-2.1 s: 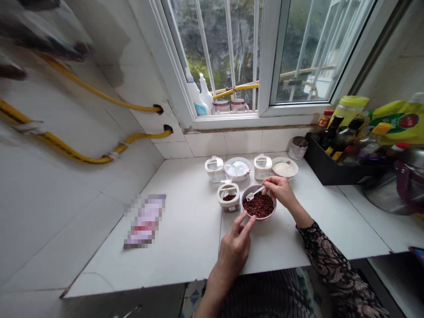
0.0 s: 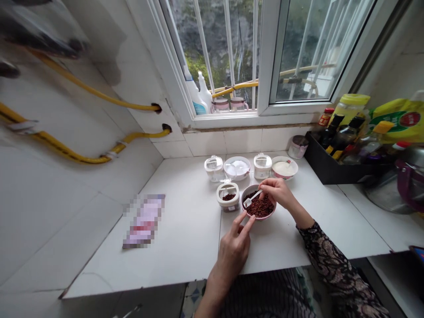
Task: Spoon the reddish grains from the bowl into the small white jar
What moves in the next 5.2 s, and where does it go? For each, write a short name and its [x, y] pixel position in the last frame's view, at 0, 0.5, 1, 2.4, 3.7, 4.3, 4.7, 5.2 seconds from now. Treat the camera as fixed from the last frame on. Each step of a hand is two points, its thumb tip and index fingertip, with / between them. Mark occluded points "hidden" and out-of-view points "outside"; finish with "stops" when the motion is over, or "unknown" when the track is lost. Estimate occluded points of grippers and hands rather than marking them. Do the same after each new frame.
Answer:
small white plastic spoon: [252, 199] [240, 184] [256, 193] [241, 185] [255, 193] stops
right hand: [259, 187]/[259, 190] [254, 180]/[251, 181] [263, 183]/[260, 188] [252, 182]/[250, 183] [262, 183]/[259, 188] [261, 184]/[257, 189] [261, 184]/[258, 189] [263, 183]/[261, 187]

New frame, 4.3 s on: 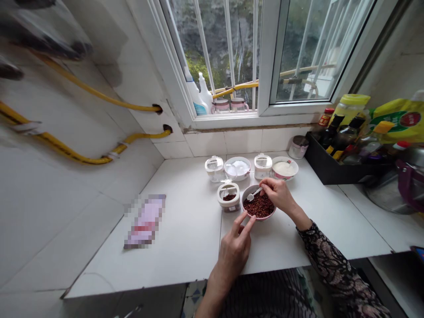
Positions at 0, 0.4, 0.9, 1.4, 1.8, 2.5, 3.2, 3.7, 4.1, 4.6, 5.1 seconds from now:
small white plastic spoon: [254, 194] [254, 194] [255, 194] [243, 186] [249, 186] [256, 195] [252, 191] [251, 188] [257, 197] [258, 195] [255, 192]
right hand: [261, 184]/[258, 189] [262, 184]/[258, 189] [263, 183]/[261, 187] [255, 179]/[254, 182] [261, 180]/[257, 182] [264, 182]/[262, 186] [261, 179]/[261, 182] [262, 180]/[258, 183] [262, 185]/[261, 190] [264, 183]/[263, 187] [263, 180]/[264, 183]

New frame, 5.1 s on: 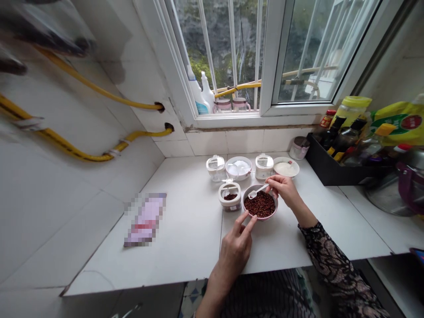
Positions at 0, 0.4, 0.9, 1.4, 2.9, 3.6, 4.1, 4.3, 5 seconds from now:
small white plastic spoon: [256, 192] [236, 193] [258, 198] [257, 197] [257, 195] [251, 189] [235, 189] [254, 183] [259, 194]
right hand: [265, 180]/[265, 183] [247, 193]/[243, 194] [264, 186]/[262, 190] [264, 187]/[261, 191] [264, 185]/[262, 189] [262, 179]/[261, 181] [245, 186]/[242, 189] [264, 176]/[258, 180] [267, 183]/[264, 187]

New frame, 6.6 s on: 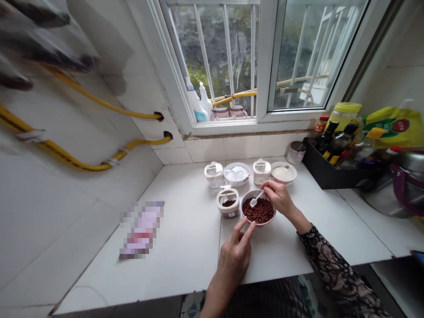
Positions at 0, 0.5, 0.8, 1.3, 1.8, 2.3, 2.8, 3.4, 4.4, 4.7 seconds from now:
small white plastic spoon: [256, 198] [252, 201] [254, 198] [234, 197] [255, 197] [253, 201] [255, 200] [253, 203] [234, 197] [256, 196]
right hand: [263, 188]/[260, 192] [260, 191]/[257, 194] [263, 187]/[261, 190] [246, 197]/[241, 200] [261, 188]/[258, 193] [260, 191]/[257, 195] [263, 189]/[261, 191] [260, 192]/[257, 196] [247, 197]/[242, 198] [263, 186]/[260, 190]

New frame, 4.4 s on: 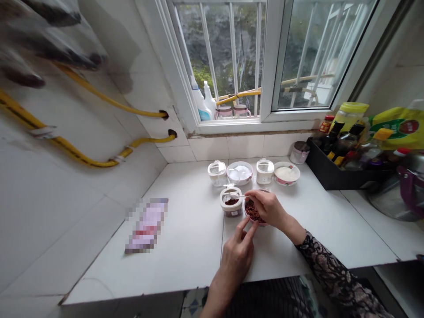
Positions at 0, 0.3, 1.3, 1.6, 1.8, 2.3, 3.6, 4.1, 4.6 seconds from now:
small white plastic spoon: [238, 196] [259, 196] [260, 200] [256, 195] [243, 189] [258, 194] [255, 200] [247, 186] [260, 196]
right hand: [250, 196]/[245, 197] [266, 186]/[264, 190] [269, 188]/[266, 190] [266, 184]/[265, 186] [260, 184]/[256, 185] [265, 186]/[262, 191] [263, 188]/[261, 191] [260, 183]/[257, 185] [267, 186]/[264, 190]

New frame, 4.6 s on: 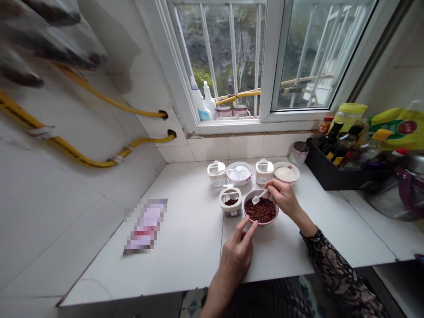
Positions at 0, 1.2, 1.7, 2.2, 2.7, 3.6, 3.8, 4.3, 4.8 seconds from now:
small white plastic spoon: [259, 196] [257, 201] [257, 199] [238, 198] [256, 199] [257, 199] [257, 199] [242, 191] [256, 201]
right hand: [267, 186]/[263, 191] [264, 190]/[261, 195] [265, 187]/[264, 190] [249, 197]/[243, 199] [261, 191]/[259, 196] [264, 189]/[261, 194] [264, 189]/[261, 193] [254, 188]/[250, 190] [262, 191]/[260, 197]

